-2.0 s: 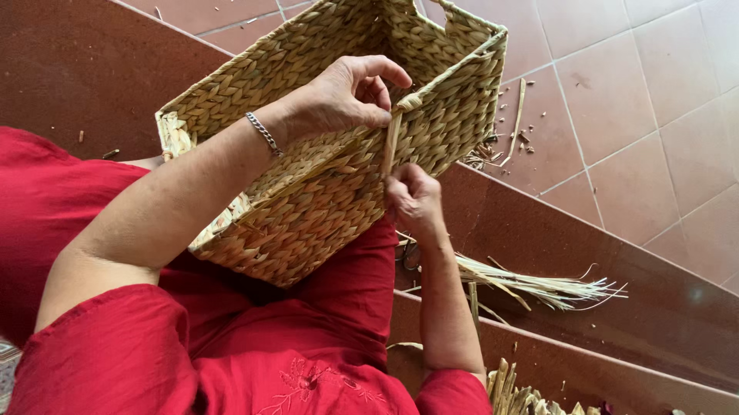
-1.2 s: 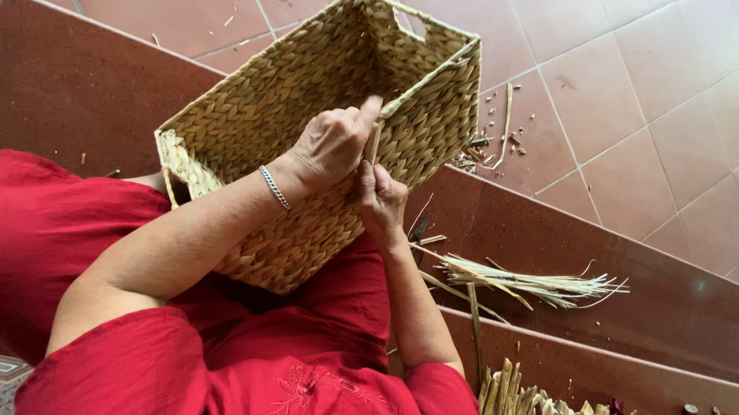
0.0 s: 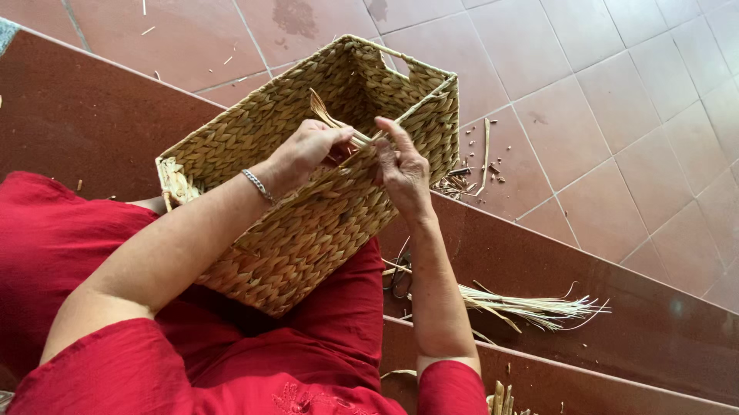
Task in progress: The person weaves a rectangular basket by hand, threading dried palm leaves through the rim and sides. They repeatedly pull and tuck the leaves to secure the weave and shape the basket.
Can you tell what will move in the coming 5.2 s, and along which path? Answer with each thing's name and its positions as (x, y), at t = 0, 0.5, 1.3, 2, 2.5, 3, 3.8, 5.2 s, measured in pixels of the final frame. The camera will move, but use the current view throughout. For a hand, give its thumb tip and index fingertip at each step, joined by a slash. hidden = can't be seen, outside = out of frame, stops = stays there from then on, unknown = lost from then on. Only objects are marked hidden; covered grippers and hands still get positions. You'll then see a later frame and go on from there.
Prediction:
short dried leaf strip: (338, 126) (351, 137) (355, 135) (357, 134) (361, 134) (369, 143) (371, 170) (341, 144)
left hand: (349, 128)/(359, 141) (337, 145)/(350, 130) (347, 138)/(356, 137) (352, 142)/(357, 136) (356, 140)/(367, 132) (354, 148)/(366, 137) (358, 162)/(357, 154) (343, 134)/(341, 147)
right hand: (383, 143)/(381, 124) (370, 149)/(377, 118) (369, 157)/(379, 121) (367, 156)/(380, 120) (369, 158)/(372, 148) (374, 163)/(371, 169) (400, 161)/(365, 182) (366, 156)/(366, 133)

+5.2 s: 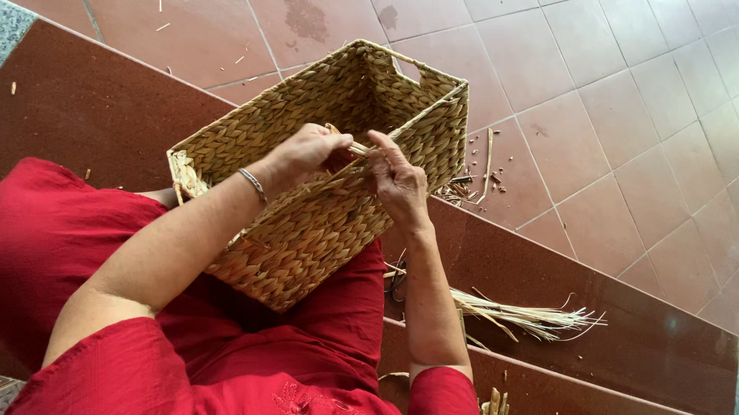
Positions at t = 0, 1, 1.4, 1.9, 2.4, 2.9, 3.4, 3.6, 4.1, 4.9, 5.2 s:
short dried leaf strip: (350, 144) (361, 148) (361, 147) (362, 149) (364, 149) (366, 148) (367, 149) (365, 167) (365, 174) (363, 170) (361, 169)
left hand: (353, 134)/(350, 147) (350, 144)/(355, 141) (347, 149)/(355, 143) (356, 155)/(358, 150) (356, 154)/(360, 147) (357, 152)/(363, 141) (357, 148)/(365, 139) (368, 150)/(368, 150) (358, 173)/(355, 159) (352, 174)/(358, 159) (352, 175)/(354, 167)
right hand: (375, 156)/(375, 134) (366, 164)/(379, 129) (364, 166)/(378, 133) (364, 168)/(384, 134) (364, 169)/(369, 164) (364, 166)/(369, 159) (374, 162)/(371, 164) (373, 174)/(371, 177) (378, 167)/(368, 185) (362, 178)/(362, 191) (356, 179)/(359, 187)

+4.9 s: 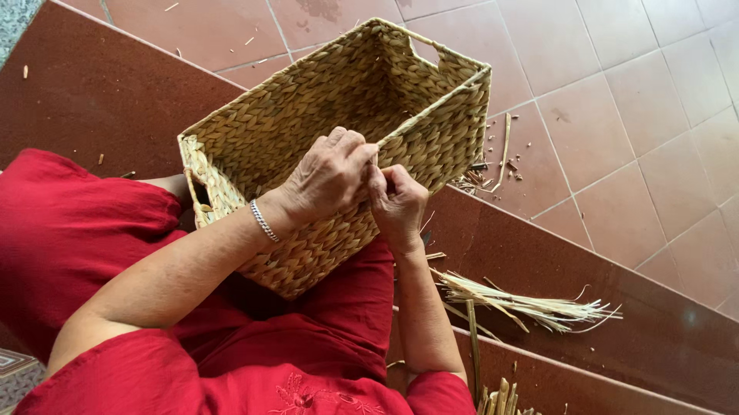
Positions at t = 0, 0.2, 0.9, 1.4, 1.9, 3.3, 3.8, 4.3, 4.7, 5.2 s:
rectangular woven basket: (338, 154) (338, 154) (341, 153) (327, 148) (313, 149) (347, 153) (344, 149) stops
long dried leaf strip: hidden hidden hidden (472, 288) (469, 286) (382, 195) (386, 150) (382, 146) (381, 147) (388, 170)
left hand: (364, 163)/(371, 148) (364, 165)/(366, 156) (358, 145)/(356, 145) (311, 128)/(311, 128) (298, 113)/(304, 110) (373, 173)/(374, 170) (367, 143)/(364, 143) (370, 141)/(375, 137) (369, 145)/(373, 142) (374, 143)/(376, 143)
right hand: (375, 167)/(374, 181) (368, 169)/(371, 177) (401, 207)/(412, 198) (364, 195)/(394, 184) (407, 243)/(410, 234) (382, 201)/(377, 198) (389, 156)/(392, 161) (381, 151)/(386, 161) stops

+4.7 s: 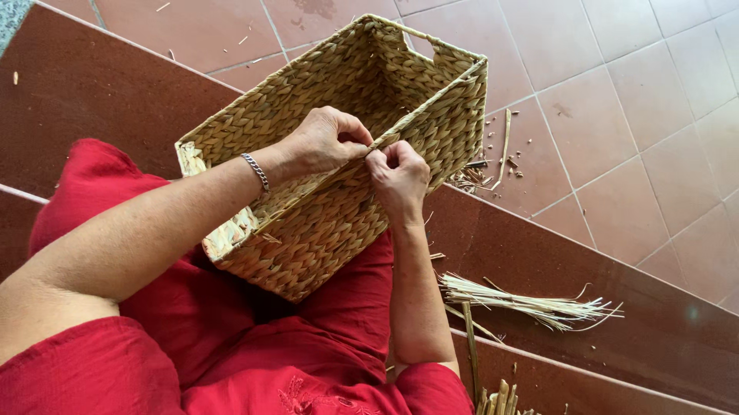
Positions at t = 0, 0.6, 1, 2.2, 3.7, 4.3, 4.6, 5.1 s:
rectangular woven basket: (335, 154) (336, 155) (336, 154) (337, 155) (341, 156) (341, 157) (346, 155) (350, 156)
long dried leaf strip: (376, 151) (383, 175) (383, 171) (375, 174) (215, 84) (220, 93) (219, 92) (194, 107)
left hand: (365, 148)/(369, 145) (370, 146)/(372, 146) (358, 131)/(358, 144) (361, 155)/(353, 156) (234, 67)/(249, 79) (134, 15)/outside (117, 5)/outside (95, 55)/(89, 49)
right hand: (377, 151)/(384, 163) (381, 151)/(382, 159) (383, 158)/(382, 159) (381, 191)/(391, 210) (368, 163)/(375, 163) (375, 160)/(378, 158) (381, 159)/(384, 159) (384, 158)/(389, 157)

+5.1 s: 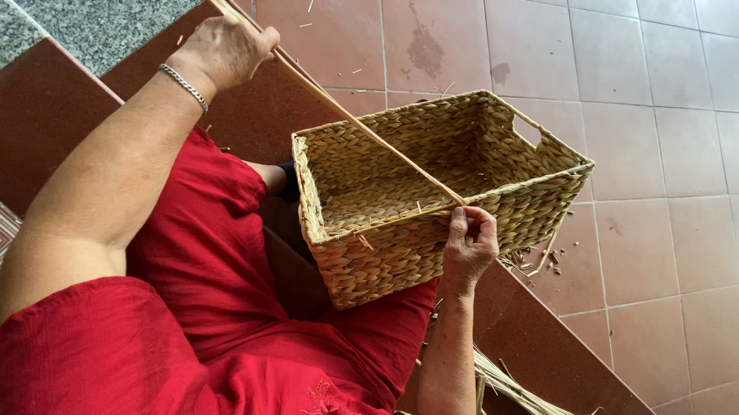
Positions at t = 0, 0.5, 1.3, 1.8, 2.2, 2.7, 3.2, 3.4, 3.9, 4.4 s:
rectangular woven basket: (430, 196) (424, 195) (414, 192) stops
long dried leaf strip: (341, 112) (340, 101) (409, 111) (416, 109) (429, 110) (430, 107) (436, 104) (429, 108) (459, 113) (441, 119)

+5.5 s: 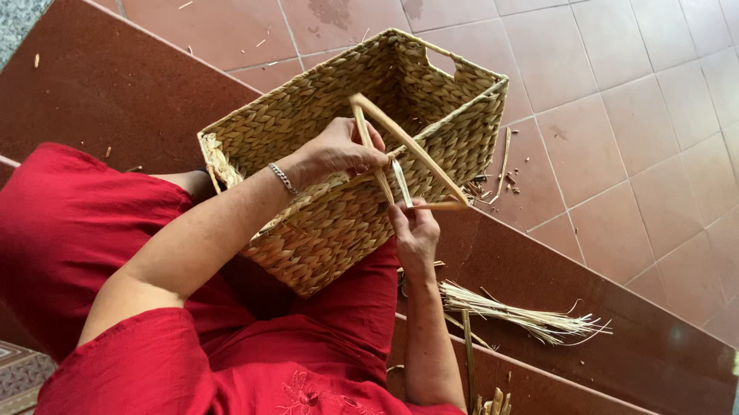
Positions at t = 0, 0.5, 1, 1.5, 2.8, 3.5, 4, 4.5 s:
rectangular woven basket: (352, 159) (351, 159) (352, 156) (353, 157) (332, 165) (334, 167) (352, 158) (352, 159)
long dried leaf strip: (379, 115) (389, 203) (406, 273) (395, 251) (311, 163) (231, 57) (244, 75) (310, 110)
left hand: (382, 161)/(378, 153) (379, 162)/(381, 158) (372, 163)/(379, 158) (378, 157)/(375, 158) (341, 133)/(344, 150) (212, 17)/outside (166, 18)/outside (306, 93)/(318, 108)
right hand: (394, 208)/(395, 209) (436, 312)/(433, 315) (434, 379)/(436, 383) (406, 257)/(411, 237) (358, 154)/(360, 145) (360, 168)/(371, 141) (376, 177)/(386, 165) (374, 186)/(385, 169)

